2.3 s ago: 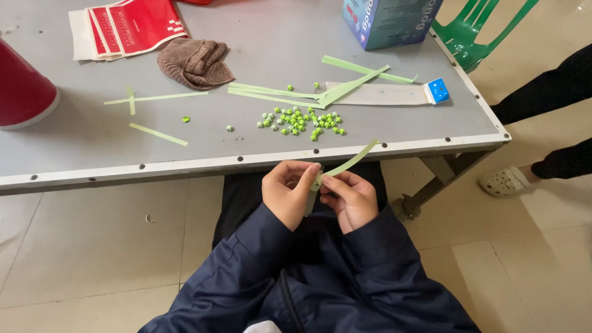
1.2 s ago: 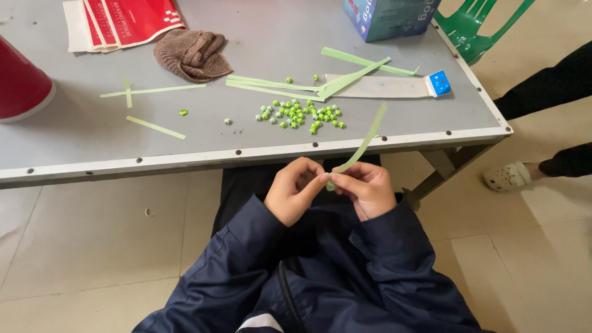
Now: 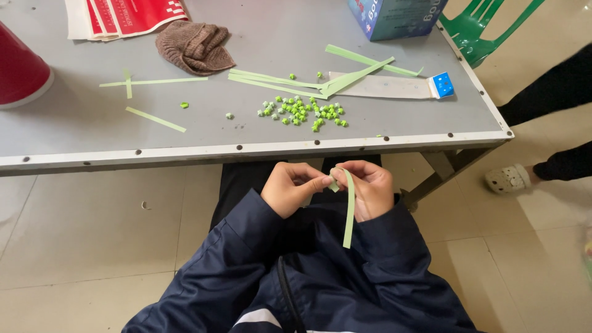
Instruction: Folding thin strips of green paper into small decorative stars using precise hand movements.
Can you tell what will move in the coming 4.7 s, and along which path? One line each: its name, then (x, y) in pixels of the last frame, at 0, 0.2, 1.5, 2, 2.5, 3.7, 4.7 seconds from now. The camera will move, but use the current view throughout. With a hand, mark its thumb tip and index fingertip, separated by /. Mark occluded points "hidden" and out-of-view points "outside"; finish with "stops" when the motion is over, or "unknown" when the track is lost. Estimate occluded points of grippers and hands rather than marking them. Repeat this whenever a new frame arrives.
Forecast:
light green paper strip for a star: (347, 178) (355, 173) (332, 189) (333, 187) (304, 175) (302, 176) (308, 177)
left hand: (335, 179)/(332, 178) (332, 187)/(330, 183) (333, 187)/(331, 182) (327, 182)/(327, 178) (320, 175)/(320, 174) (325, 186)/(327, 165) (324, 173)/(324, 176)
right hand: (329, 171)/(337, 165) (335, 170)/(342, 163) (333, 177)/(337, 168) (330, 174)/(335, 164) (327, 181)/(328, 175) (328, 182)/(330, 172) (327, 185)/(326, 176)

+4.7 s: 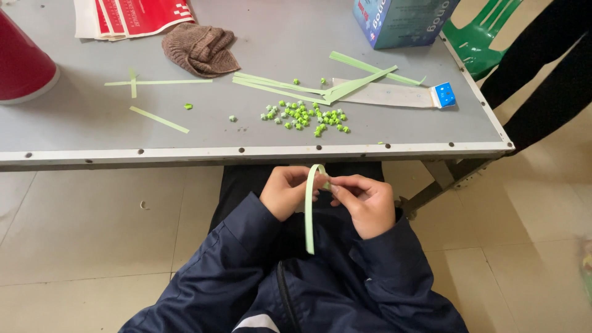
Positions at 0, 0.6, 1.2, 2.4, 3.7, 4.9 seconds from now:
light green paper strip for a star: (311, 180) (306, 182) (319, 188) (335, 188) (329, 180) (333, 177)
left hand: (326, 177)/(327, 180) (332, 181)/(331, 185) (333, 189)/(333, 187) (325, 178)/(329, 171) (330, 174)/(329, 171) (338, 180)/(336, 173)
right hand: (330, 189)/(329, 180) (332, 192)/(334, 177) (334, 190)/(336, 179) (333, 179)/(341, 171) (332, 182)/(336, 175) (335, 184)/(338, 179)

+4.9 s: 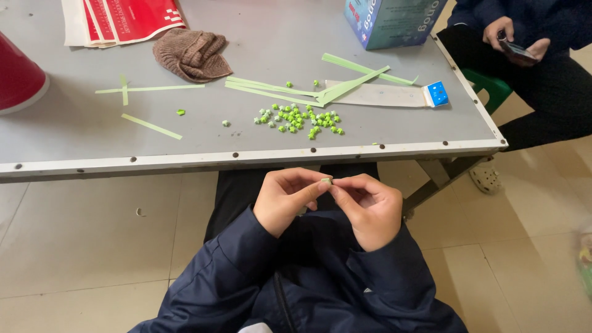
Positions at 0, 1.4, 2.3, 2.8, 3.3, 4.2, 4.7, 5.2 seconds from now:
right hand: (329, 187)/(332, 182) (334, 187)/(338, 181) (328, 189)/(336, 185) (330, 184)/(336, 179) (332, 181)/(338, 176) (334, 187)/(340, 181) (333, 184)/(342, 174) (333, 182)/(340, 175)

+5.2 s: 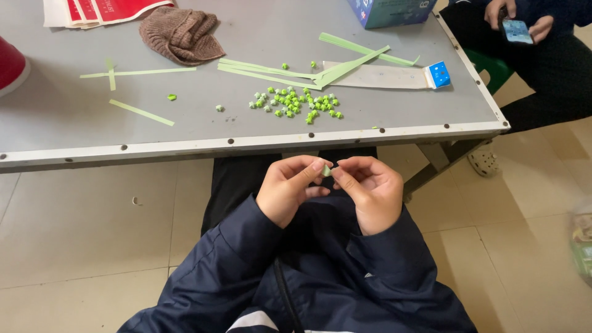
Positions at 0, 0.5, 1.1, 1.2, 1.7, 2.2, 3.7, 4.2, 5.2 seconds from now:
light green paper strip for a star: (327, 171) (329, 173) (329, 174) (328, 174) (333, 172) (332, 171) (407, 219) (390, 221) (383, 214)
left hand: (324, 161)/(329, 163) (331, 169)/(334, 164) (327, 168)/(329, 164) (327, 169)/(330, 165) (328, 168)/(338, 168) (325, 163)/(328, 158) (394, 209)/(397, 199) (394, 218)/(397, 213) (385, 207)/(386, 204)
right hand: (332, 170)/(339, 162) (333, 169)/(342, 161) (336, 172)/(343, 162) (334, 173)/(342, 162) (329, 174)/(342, 158) (335, 171)/(342, 162) (540, 284)/(553, 255) (399, 226)/(398, 223) (391, 217)/(389, 219)

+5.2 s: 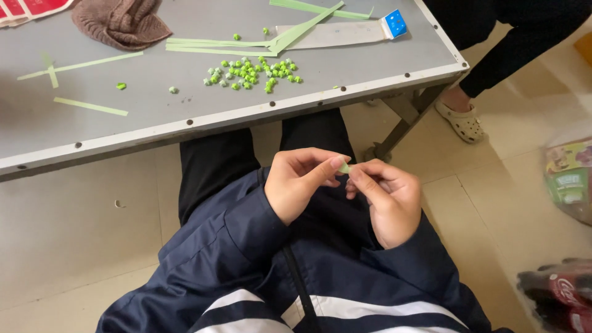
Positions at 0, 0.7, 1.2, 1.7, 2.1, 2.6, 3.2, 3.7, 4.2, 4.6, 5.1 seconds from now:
light green paper strip for a star: (344, 168) (348, 172) (344, 167) (344, 169) (345, 181) (346, 174) (353, 174) (347, 175) (348, 181) (346, 190) (346, 187)
left hand: (344, 160)/(347, 158) (349, 171)/(357, 166) (344, 170)/(344, 155) (340, 167)/(341, 158) (346, 173)/(350, 168) (342, 170)/(345, 164) (344, 174)/(358, 165) (345, 173)/(342, 151) (343, 178)/(346, 169) (341, 200)/(339, 188) (340, 191)/(337, 183)
right hand: (352, 169)/(351, 172) (351, 173)/(357, 178) (350, 170)/(352, 171) (348, 175)/(350, 173) (352, 177)/(351, 179) (352, 177)/(351, 178) (353, 177)/(364, 176) (335, 183)/(349, 168) (341, 186)/(351, 170) (338, 198)/(347, 181) (339, 194)/(348, 179)

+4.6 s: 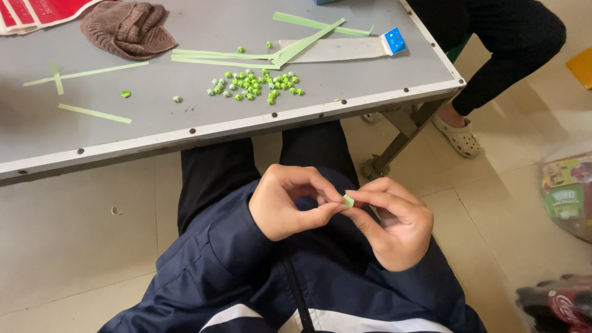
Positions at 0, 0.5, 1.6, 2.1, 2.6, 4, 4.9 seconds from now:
left hand: (344, 210)/(341, 199) (342, 201)/(339, 194) (340, 195)/(348, 179) (340, 189)/(348, 174) (345, 194)/(347, 175) (337, 194)/(340, 197) (338, 194)/(339, 197)

